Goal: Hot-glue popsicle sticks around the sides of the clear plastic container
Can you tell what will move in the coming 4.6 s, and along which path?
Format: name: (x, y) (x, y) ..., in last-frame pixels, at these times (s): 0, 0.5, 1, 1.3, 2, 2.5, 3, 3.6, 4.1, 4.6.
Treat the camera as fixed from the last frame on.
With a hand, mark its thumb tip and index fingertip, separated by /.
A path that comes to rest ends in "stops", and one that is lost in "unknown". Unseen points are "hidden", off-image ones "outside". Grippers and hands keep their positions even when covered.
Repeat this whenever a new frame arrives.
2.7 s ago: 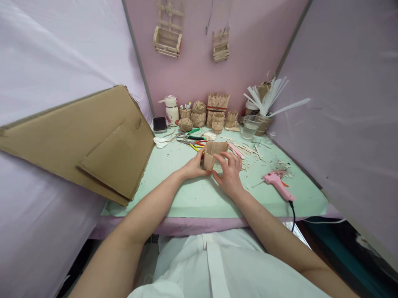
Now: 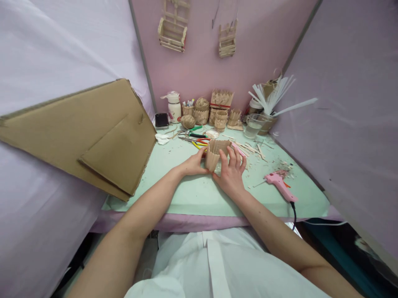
right hand: (216, 170)/(220, 151) (217, 166)/(217, 152) (218, 166)/(217, 153) (219, 166)/(221, 151) (218, 166)/(217, 157) (219, 158)/(219, 160) (219, 159)/(219, 160) (217, 168)/(220, 149) (223, 157)/(226, 146) (266, 136)/(273, 130)

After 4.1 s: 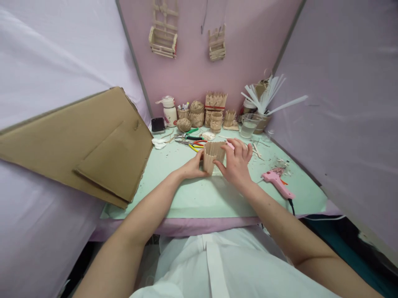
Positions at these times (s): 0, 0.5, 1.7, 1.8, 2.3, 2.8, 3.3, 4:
wooden popsicle stick: hidden hidden hidden (242, 142) (234, 163) (209, 194) (205, 191) (202, 191)
left hand: (211, 175)/(210, 148) (208, 177)/(208, 148) (207, 179)/(206, 148) (207, 175)/(204, 145) (194, 172)/(198, 165) (207, 189)/(210, 194) (201, 187)/(199, 186) (196, 187)/(195, 187)
right hand: (219, 158)/(221, 147) (259, 136)/(266, 130) (244, 146)/(246, 146) (248, 145)/(247, 148) (249, 179)/(249, 177) (226, 199)/(221, 196) (219, 200)/(218, 204) (217, 169)/(212, 159)

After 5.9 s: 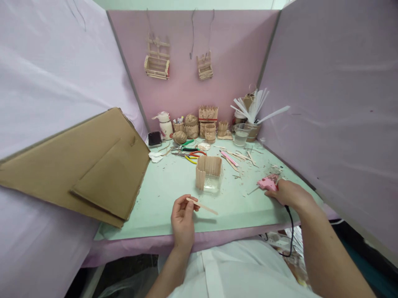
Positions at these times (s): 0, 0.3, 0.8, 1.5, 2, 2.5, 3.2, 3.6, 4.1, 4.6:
wooden popsicle stick: (202, 206) (194, 199) (197, 201) (199, 202) stops
pink hot glue gun: hidden (266, 175) (232, 199) (227, 198) (228, 198) (228, 198) (232, 197) (235, 195) (236, 195) (262, 185)

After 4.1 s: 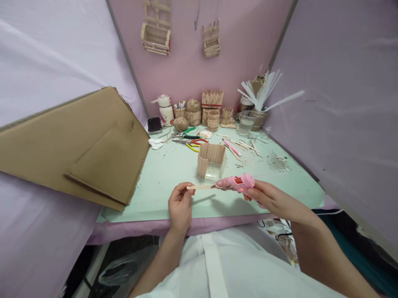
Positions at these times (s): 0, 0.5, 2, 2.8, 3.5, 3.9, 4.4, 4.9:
wooden popsicle stick: (201, 187) (202, 187) (215, 175) (208, 170) stops
pink hot glue gun: (239, 184) (266, 174) (280, 179) stops
left hand: (191, 188)/(189, 185) (192, 187)/(190, 185) (204, 172)/(203, 140) (204, 178)/(207, 149) (204, 179)/(207, 150) (206, 178)/(206, 149) stops
right hand: (243, 187)/(240, 196) (266, 180)/(266, 185) (224, 168)/(223, 172) (212, 161)/(212, 164) stops

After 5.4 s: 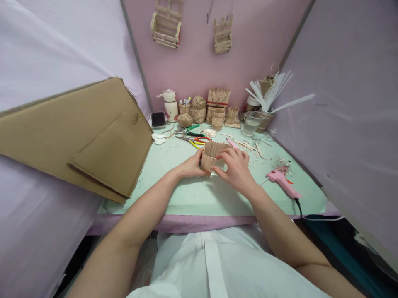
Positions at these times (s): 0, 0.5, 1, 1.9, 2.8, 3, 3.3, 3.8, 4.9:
clear plastic container lined with popsicle sticks: (214, 158) (214, 158) (214, 158) (212, 149) (213, 152) stops
left hand: (210, 175)/(210, 148) (211, 176)/(210, 148) (210, 175)/(210, 149) (213, 167)/(206, 145) (213, 165)/(205, 148) (213, 166)/(206, 148) (213, 166)/(206, 148) (213, 166)/(206, 147) (213, 162)/(206, 147)
right hand: (213, 164)/(215, 160) (214, 163)/(218, 168) (214, 163)/(218, 168) (223, 150)/(231, 138) (219, 148)/(225, 140) (219, 148)/(225, 140) (218, 148)/(226, 141) (218, 148)/(227, 140) (213, 156)/(230, 139)

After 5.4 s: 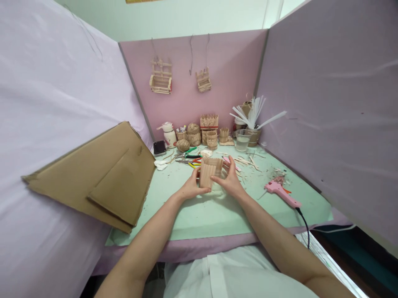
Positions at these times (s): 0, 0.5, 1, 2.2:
left hand: (212, 190)/(204, 167) (210, 191)/(204, 167) (209, 182)/(203, 167) (210, 189)/(202, 168)
right hand: (210, 176)/(228, 154) (209, 180)/(228, 157) (209, 182)/(226, 160) (215, 184)/(209, 174)

